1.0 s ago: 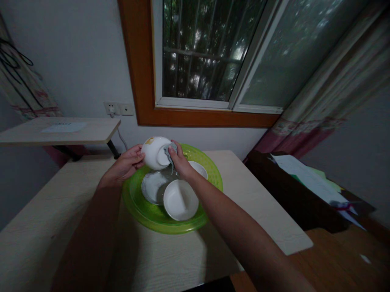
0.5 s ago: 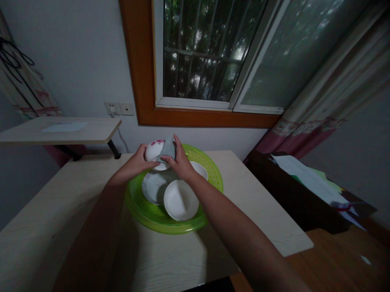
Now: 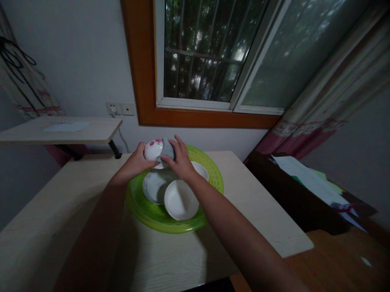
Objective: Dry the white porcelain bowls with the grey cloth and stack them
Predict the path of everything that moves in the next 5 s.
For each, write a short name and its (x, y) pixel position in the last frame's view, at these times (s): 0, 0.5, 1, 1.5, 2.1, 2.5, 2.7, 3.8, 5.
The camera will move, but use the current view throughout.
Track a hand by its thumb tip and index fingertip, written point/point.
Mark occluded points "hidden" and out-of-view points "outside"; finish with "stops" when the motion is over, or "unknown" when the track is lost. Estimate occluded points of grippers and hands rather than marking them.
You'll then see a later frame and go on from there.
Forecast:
grey cloth: (168, 151) (159, 153) (170, 158) (168, 154) (168, 152) (165, 160) (168, 159) (166, 151) (154, 154)
left hand: (159, 162)/(151, 150) (159, 164)/(151, 152) (157, 160)/(147, 149) (160, 165)/(151, 153) (159, 163)/(151, 152) (154, 155)/(145, 146) (155, 157)/(146, 147) (158, 163)/(150, 152) (159, 165)/(152, 155)
right hand: (162, 157)/(169, 139) (157, 163)/(152, 148) (170, 149)/(169, 142) (168, 151)/(166, 141) (164, 153)/(165, 140) (161, 158)/(165, 142) (162, 158)/(166, 143) (160, 161)/(164, 139) (153, 167)/(150, 149)

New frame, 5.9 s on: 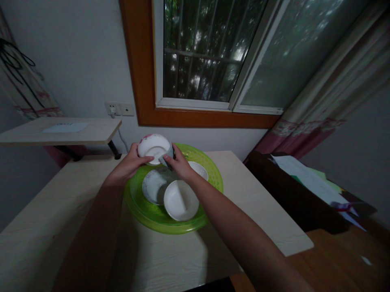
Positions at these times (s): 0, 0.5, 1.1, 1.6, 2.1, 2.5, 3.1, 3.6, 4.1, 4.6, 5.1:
grey cloth: (168, 157) (168, 153) (157, 151) (168, 157) (159, 149) (162, 158) (164, 151) (166, 156) (170, 155) (170, 152) (169, 150)
left hand: (154, 157)/(146, 143) (158, 164)/(150, 148) (159, 164)/(150, 153) (155, 157)/(145, 147) (159, 161)/(150, 152) (150, 151)/(144, 143) (157, 158)/(149, 150) (151, 151)/(145, 144) (153, 155)/(148, 144) (157, 161)/(152, 147) (157, 160)/(151, 148)
right hand: (163, 155)/(169, 141) (163, 160)/(165, 141) (156, 163)/(149, 149) (166, 151)/(168, 139) (157, 161)/(157, 142) (163, 153)/(166, 139) (161, 156)/(163, 139) (162, 153)/(166, 138) (162, 153)/(170, 138) (163, 158)/(166, 140) (165, 153)/(167, 140)

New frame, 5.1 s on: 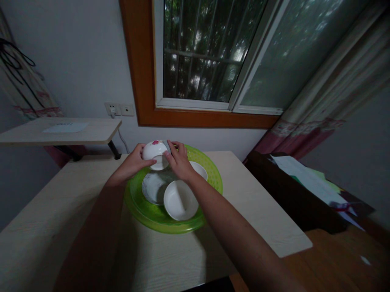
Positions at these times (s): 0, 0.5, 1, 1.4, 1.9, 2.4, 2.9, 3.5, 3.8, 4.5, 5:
grey cloth: (169, 150) (170, 150) (168, 152) (166, 152) (165, 151) (169, 152) (173, 153) (156, 149) (161, 150) (163, 149) (156, 148)
right hand: (165, 154)/(166, 141) (170, 150)/(168, 147) (169, 151)/(167, 151) (166, 153)/(166, 154) (165, 153)/(165, 154) (168, 152)/(168, 154) (172, 150)/(172, 152) (156, 163)/(149, 158) (164, 157)/(156, 151) (167, 156)/(160, 149) (159, 162)/(152, 155)

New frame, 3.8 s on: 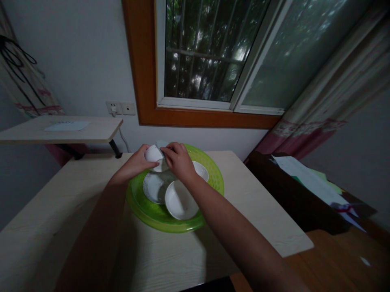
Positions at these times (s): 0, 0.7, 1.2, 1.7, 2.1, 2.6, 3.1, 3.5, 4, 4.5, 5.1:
grey cloth: (163, 149) (165, 148) (157, 147) (157, 147) (157, 147) (156, 147) (156, 147) (156, 148) (169, 149) (174, 152) (171, 149)
left hand: (159, 163)/(154, 151) (158, 163)/(153, 151) (158, 162)/(153, 151) (157, 162)/(154, 152) (158, 162)/(153, 151) (158, 162)/(153, 151) (157, 162)/(153, 152) (158, 162)/(153, 151) (155, 157)/(149, 147) (153, 156)/(148, 144) (157, 160)/(152, 148)
right hand: (165, 156)/(158, 150) (169, 155)/(161, 148) (160, 161)/(153, 154) (161, 162)/(154, 158) (161, 161)/(154, 154) (161, 161)/(153, 155) (161, 161)/(153, 156) (158, 164)/(150, 155) (162, 158)/(165, 139) (164, 156)/(171, 140) (164, 158)/(167, 140)

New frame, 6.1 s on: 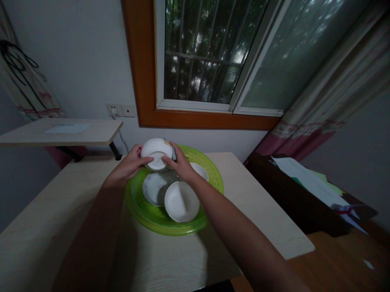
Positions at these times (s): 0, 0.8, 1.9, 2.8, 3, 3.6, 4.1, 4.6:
white porcelain bowl with pink flowers: (157, 153) (155, 157) (152, 157) stops
grey cloth: (173, 153) (172, 160) (162, 153) (160, 154) (161, 154) (157, 160) (159, 166) (163, 159)
left hand: (154, 158)/(149, 149) (147, 156)/(146, 142) (145, 152)/(142, 145) (143, 152)/(140, 145) (143, 152)/(139, 145) (143, 152)/(135, 149) stops
right hand: (163, 157)/(169, 141) (168, 151)/(168, 146) (162, 160)/(157, 151) (159, 163)/(155, 158) (160, 160)/(157, 151) (159, 164)/(154, 156) (160, 163)/(160, 166) (164, 159)/(162, 157)

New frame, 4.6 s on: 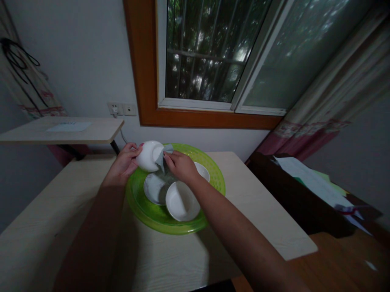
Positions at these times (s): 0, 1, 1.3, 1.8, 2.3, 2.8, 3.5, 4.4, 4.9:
grey cloth: (165, 158) (158, 169) (157, 160) (155, 167) (161, 158) (162, 155) (153, 152) (159, 174) (143, 168)
right hand: (165, 158)/(163, 156) (163, 167)/(157, 163) (162, 165)/(157, 152) (164, 171)/(155, 163) (163, 164)/(161, 149) (159, 169)/(163, 147) (155, 173)/(147, 162) (167, 167)/(162, 166) (161, 172)/(148, 162)

